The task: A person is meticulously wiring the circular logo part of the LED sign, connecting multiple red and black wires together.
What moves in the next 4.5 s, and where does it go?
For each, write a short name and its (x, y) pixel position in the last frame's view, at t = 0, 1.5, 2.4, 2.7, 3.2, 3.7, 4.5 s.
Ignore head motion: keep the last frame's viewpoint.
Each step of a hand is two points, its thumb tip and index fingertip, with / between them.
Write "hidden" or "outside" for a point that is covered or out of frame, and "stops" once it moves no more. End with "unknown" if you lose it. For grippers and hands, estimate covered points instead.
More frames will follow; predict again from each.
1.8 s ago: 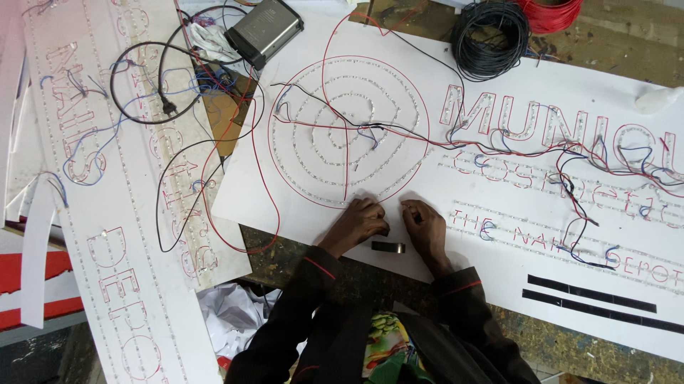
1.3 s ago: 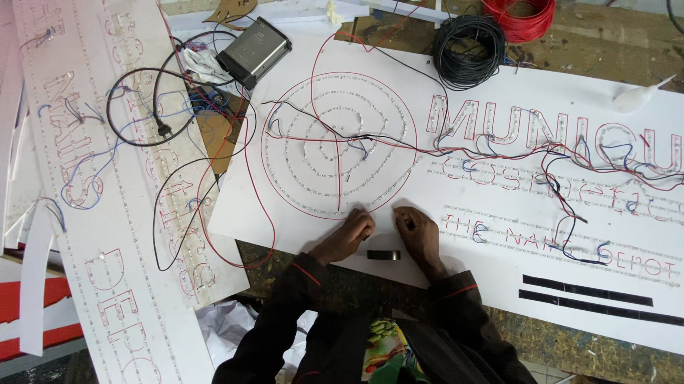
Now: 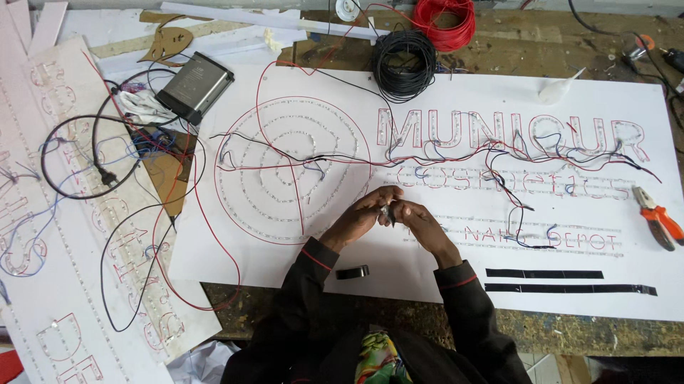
short piece of black tape: (390, 213) hidden hidden hidden hidden hidden (395, 147)
bundle of red and black wires: (393, 163) (407, 147) (403, 152) (395, 153) stops
left hand: (387, 206)/(397, 194) (401, 147)/(403, 146) (393, 150)/(404, 146) (392, 153)/(404, 142) (390, 148)/(401, 144) (389, 148)/(395, 147) (387, 149)/(394, 138)
right hand: (405, 204)/(389, 219) (430, 147)/(420, 148) (418, 153)/(409, 157) (396, 156)/(395, 156) (394, 150)/(396, 149) (388, 151)/(393, 155) (398, 152)/(397, 148)

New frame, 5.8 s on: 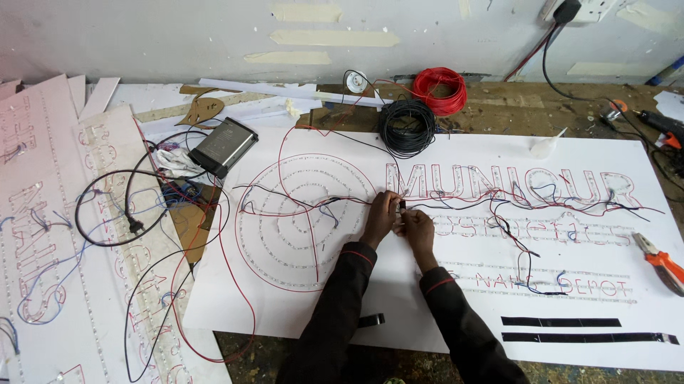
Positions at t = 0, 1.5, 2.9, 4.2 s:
right hand: (399, 209)/(400, 213) (407, 190)/(407, 188) (410, 194)/(411, 198) (404, 207)/(407, 206)

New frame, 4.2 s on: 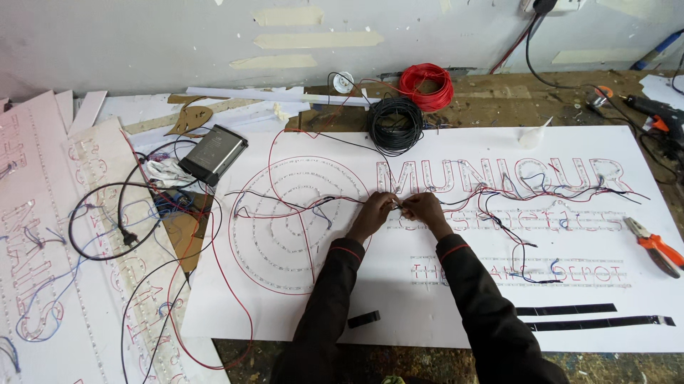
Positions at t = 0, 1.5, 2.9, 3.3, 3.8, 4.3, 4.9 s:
roll of black electrical tape: (363, 319) (363, 319) (318, 306) (321, 304) (323, 287) stops
left hand: (396, 202)/(399, 197) (392, 199)/(395, 200) (323, 315)/(323, 300) (325, 310)/(305, 298) (502, 333)/(499, 314) (510, 353)/(495, 322) (502, 319)/(505, 308)
right hand: (397, 205)/(400, 205) (399, 200)/(395, 210) (418, 297)/(410, 292) (456, 324)/(450, 321) (556, 310)/(551, 304) (659, 269)/outside (591, 287)/(588, 284)

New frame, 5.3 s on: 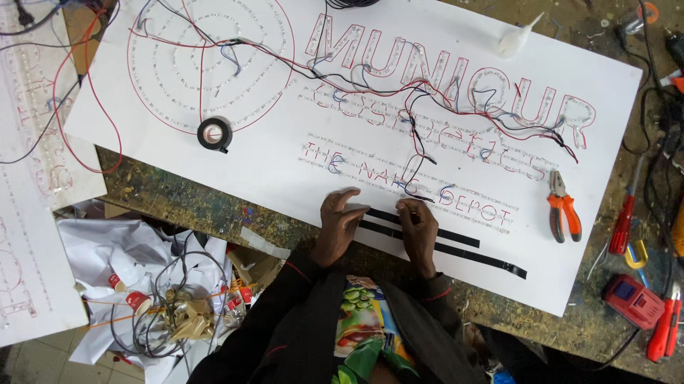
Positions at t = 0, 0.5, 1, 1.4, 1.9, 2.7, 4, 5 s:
short piece of black tape: hidden hidden hidden hidden hidden (397, 220) (344, 67) (332, 56)
bundle of red and black wires: (313, 75) (313, 75) (313, 75) (313, 75) (313, 75) (313, 75) (331, 70) (328, 54)
left hand: (359, 212)/(368, 203) (365, 211)/(371, 208) (367, 209)/(370, 210) (367, 208)/(370, 207) (367, 209)/(369, 208) (395, 241)/(388, 235) (329, 75)/(324, 72) (324, 48)/(327, 45)
right hand: (402, 204)/(400, 204) (405, 203)/(403, 201) (405, 204)/(404, 202) (405, 203)/(403, 200) (404, 202)/(403, 199) (405, 201)/(403, 202) (341, 61)/(341, 68) (330, 55)/(332, 58)

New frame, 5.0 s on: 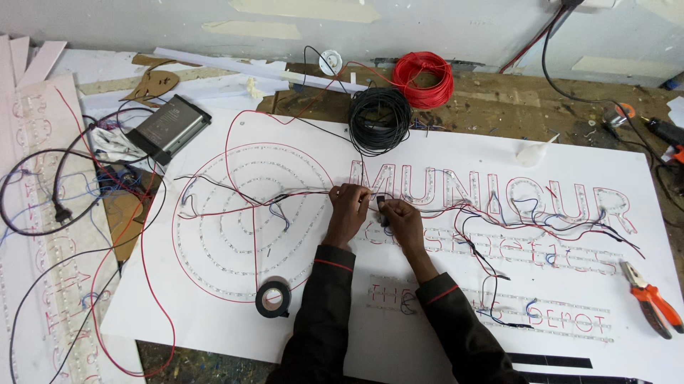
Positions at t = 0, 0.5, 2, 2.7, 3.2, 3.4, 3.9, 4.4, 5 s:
right hand: (380, 203)/(380, 204) (376, 200)/(372, 198) (378, 206)/(374, 202) (379, 189)/(381, 189) (388, 202)/(375, 197) (375, 207)/(374, 206) (379, 185)/(384, 190) (387, 181)/(392, 177) (382, 205)/(380, 203)

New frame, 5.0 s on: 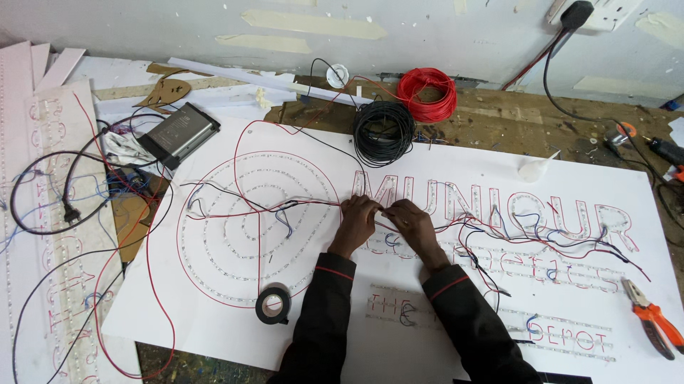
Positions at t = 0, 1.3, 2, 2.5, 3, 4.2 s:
right hand: (385, 212)/(383, 210) (380, 213)/(381, 211) (391, 201)/(391, 203) (391, 213)/(388, 204) (384, 206)/(387, 208) (389, 198)/(388, 219)

